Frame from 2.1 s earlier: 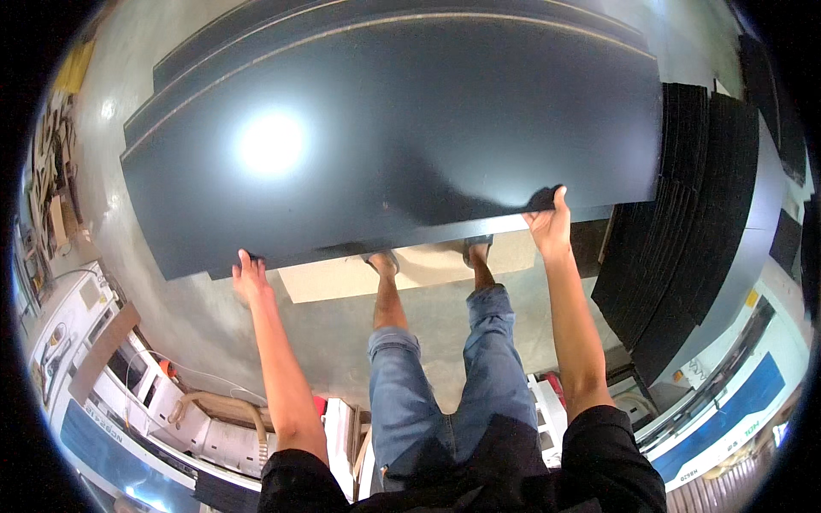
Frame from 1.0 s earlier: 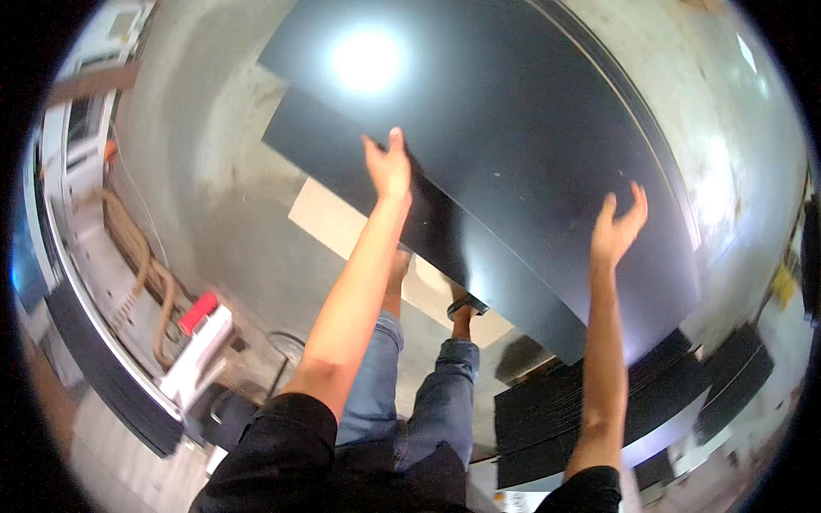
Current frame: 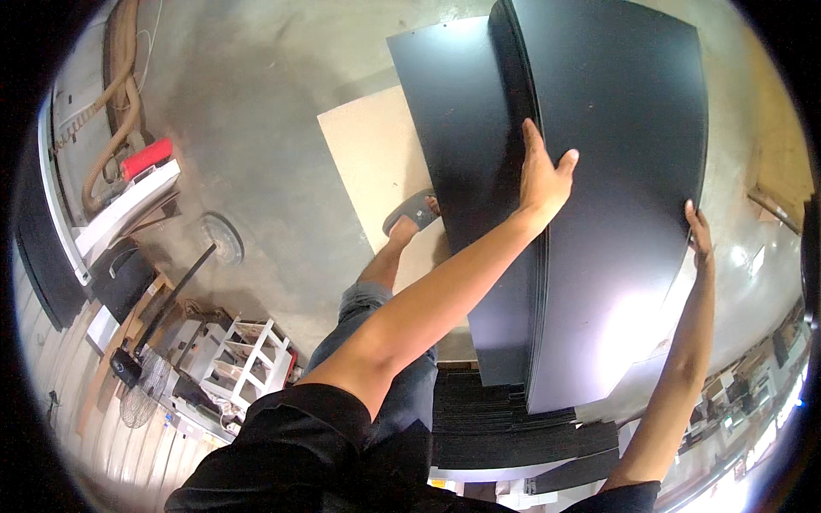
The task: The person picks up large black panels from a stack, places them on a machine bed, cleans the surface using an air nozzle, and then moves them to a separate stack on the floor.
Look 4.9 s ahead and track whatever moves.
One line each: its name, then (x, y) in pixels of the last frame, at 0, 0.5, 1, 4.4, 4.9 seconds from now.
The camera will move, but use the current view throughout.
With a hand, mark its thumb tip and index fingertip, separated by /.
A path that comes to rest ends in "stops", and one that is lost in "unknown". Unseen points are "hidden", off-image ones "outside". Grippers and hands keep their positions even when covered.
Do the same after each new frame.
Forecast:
large black panel: (618, 186) (617, 180) (615, 181) (556, 356) (557, 353)
right hand: (687, 201)/(688, 206) (684, 193)/(683, 201) (688, 192)/(683, 196) (540, 397)/(540, 392) (544, 399)/(543, 387)

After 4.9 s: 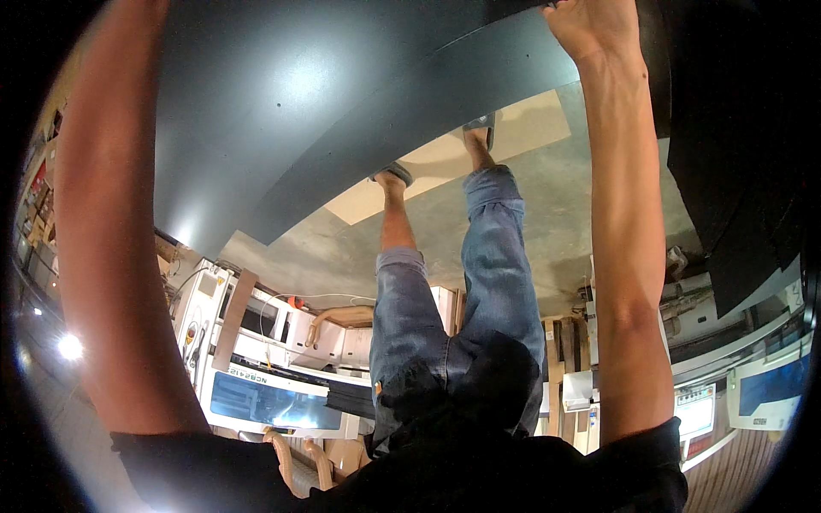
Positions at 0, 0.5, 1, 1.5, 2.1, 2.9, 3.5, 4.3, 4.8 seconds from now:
large black panel: (366, 19) (359, 48) (262, 129) (229, 141) (204, 136) (203, 147) (243, 119) (301, 12) outside
right hand: outside outside (348, 149)/(346, 157) (179, 150)/(160, 135) (158, 137)/(153, 105) (156, 132)/(148, 104) (309, 245)/(290, 232) (550, 33)/(564, 19) outside

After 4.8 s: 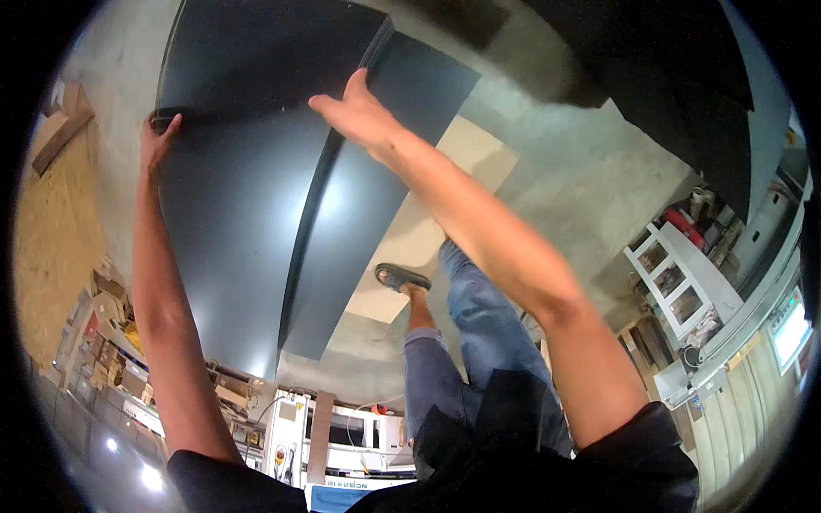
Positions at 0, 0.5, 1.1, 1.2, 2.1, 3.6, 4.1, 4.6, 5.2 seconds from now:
large black panel: (237, 160) (236, 195) (229, 216) (243, 202) (225, 246) stops
left hand: (183, 112)/(167, 112) (183, 105)/(163, 100) (169, 117)/(154, 111) (185, 100)/(170, 97) (423, 323)/(412, 310) (573, 253)/(563, 245) (697, 193)/(689, 179) (710, 185)/(702, 182) (715, 186)/(706, 197)
right hand: (315, 101)/(367, 77) (370, 16)/outside (344, 24)/(365, 6) (366, 19)/(387, 3) (533, 291)/(535, 288) (666, 249)/(661, 247) (679, 246)/(676, 245) (734, 198)/(729, 194) (750, 133)/(747, 135)

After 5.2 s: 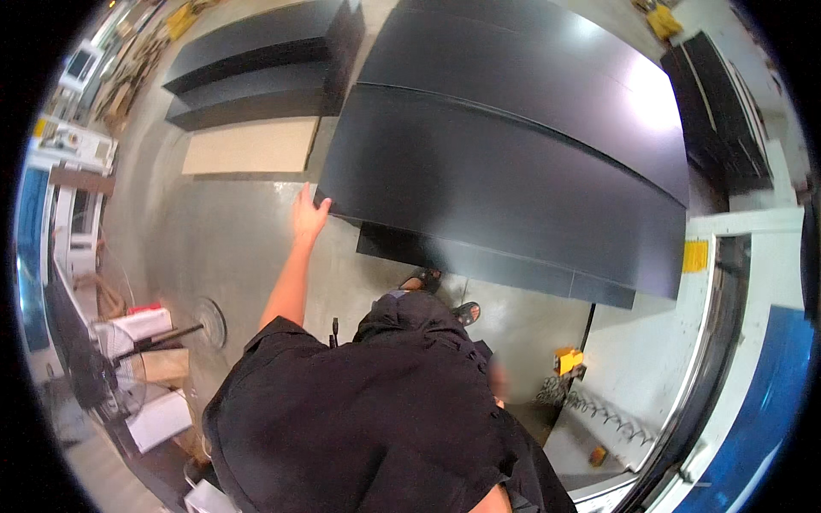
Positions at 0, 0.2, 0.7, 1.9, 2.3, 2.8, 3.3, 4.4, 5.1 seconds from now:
large black panel: (513, 186) (513, 186) (505, 197) (487, 201) (502, 214) (521, 205) (542, 208) (533, 211) (513, 217)
black air blow gun with metal nozzle: (692, 464) (692, 464) (692, 464) (692, 464) (692, 464) (692, 464) (692, 464) (695, 464) (626, 355)
left hand: (323, 203)/(305, 188) (343, 207)/(313, 189) (348, 230)/(320, 211) (319, 242)/(315, 245) (316, 239)/(306, 240) (403, 241)/(394, 213) (511, 275)/(524, 252) (567, 240)/(585, 215) (566, 288)/(582, 256)
right hand: (497, 362)/(491, 363) (539, 360)/(533, 361) (542, 334)/(535, 336) (548, 286)/(538, 289) (531, 308)/(523, 309) (525, 347)/(519, 344) (541, 388)/(536, 385) (685, 463)/(685, 470) (618, 359)/(614, 354)

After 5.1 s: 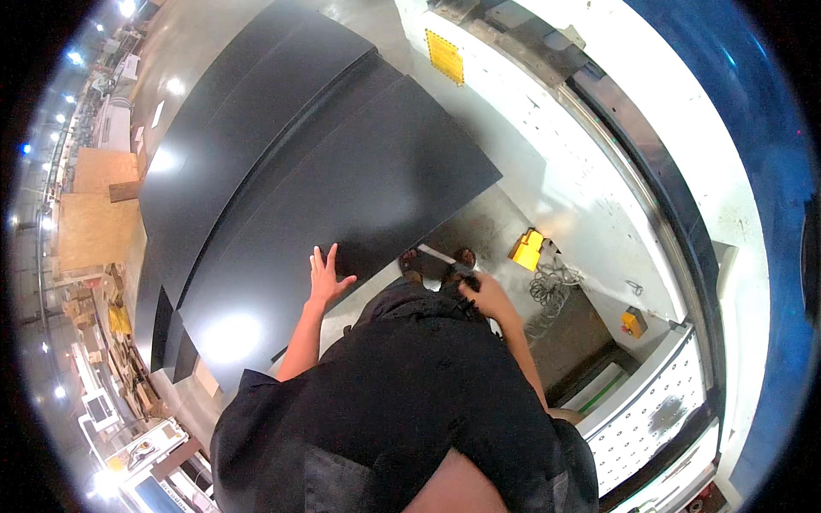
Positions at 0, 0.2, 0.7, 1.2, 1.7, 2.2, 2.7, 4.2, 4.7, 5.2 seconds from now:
black air blow gun with metal nozzle: (467, 273) (455, 276) (471, 273) (401, 227) (342, 272) (369, 267) (280, 279) (227, 291) (252, 315) (323, 340)
left hand: (353, 279)/(332, 245) (354, 275)/(334, 242) (341, 267)/(328, 240) (301, 258)/(289, 242) (297, 274)/(284, 259) (286, 336)/(271, 324) (266, 354)/(250, 348) (249, 315)/(238, 304) (257, 280)/(250, 264) (286, 295)/(285, 275)
right hand: (463, 286)/(466, 276) (456, 285)/(462, 275) (470, 285)/(475, 277) (407, 232)/(421, 232) (354, 279)/(367, 280) (376, 272)/(380, 274) (300, 283)/(304, 285) (251, 284)/(258, 284) (264, 320)/(276, 321) (330, 333)/(340, 334)

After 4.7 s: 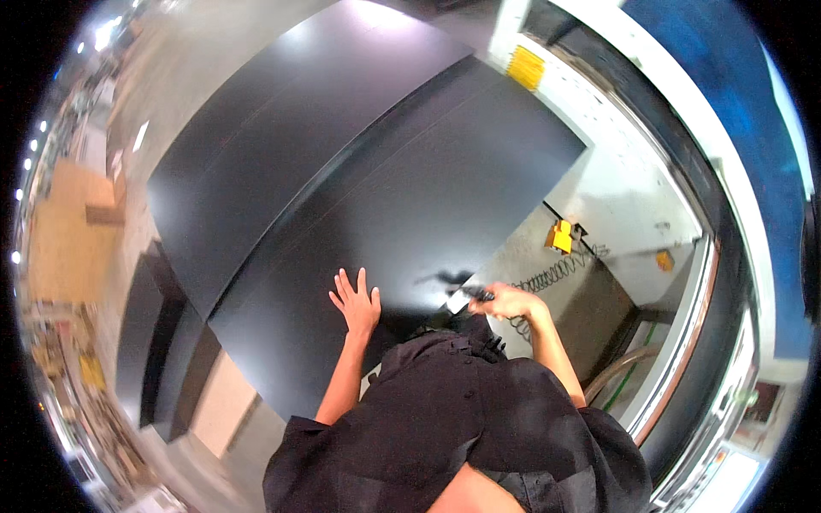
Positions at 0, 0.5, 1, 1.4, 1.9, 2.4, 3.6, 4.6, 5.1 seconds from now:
black air blow gun with metal nozzle: (477, 294) (565, 275) (571, 307) (616, 268) (662, 317) (679, 380) (672, 397) (683, 399) (671, 384)
left hand: (376, 291)/(361, 270) (445, 287)/(444, 260) (498, 238)/(502, 212) (571, 243)/(573, 227) (652, 322)/(668, 312) (685, 376)/(671, 381) (678, 392)/(669, 386) (688, 393)/(676, 399) (677, 378)/(668, 381)
right hand: (473, 305)/(479, 306) (556, 280)/(554, 284) (567, 314)/(562, 315) (614, 268)/(609, 273) (671, 305)/(666, 317) (638, 441)/(635, 440) (611, 470)/(607, 469) stops

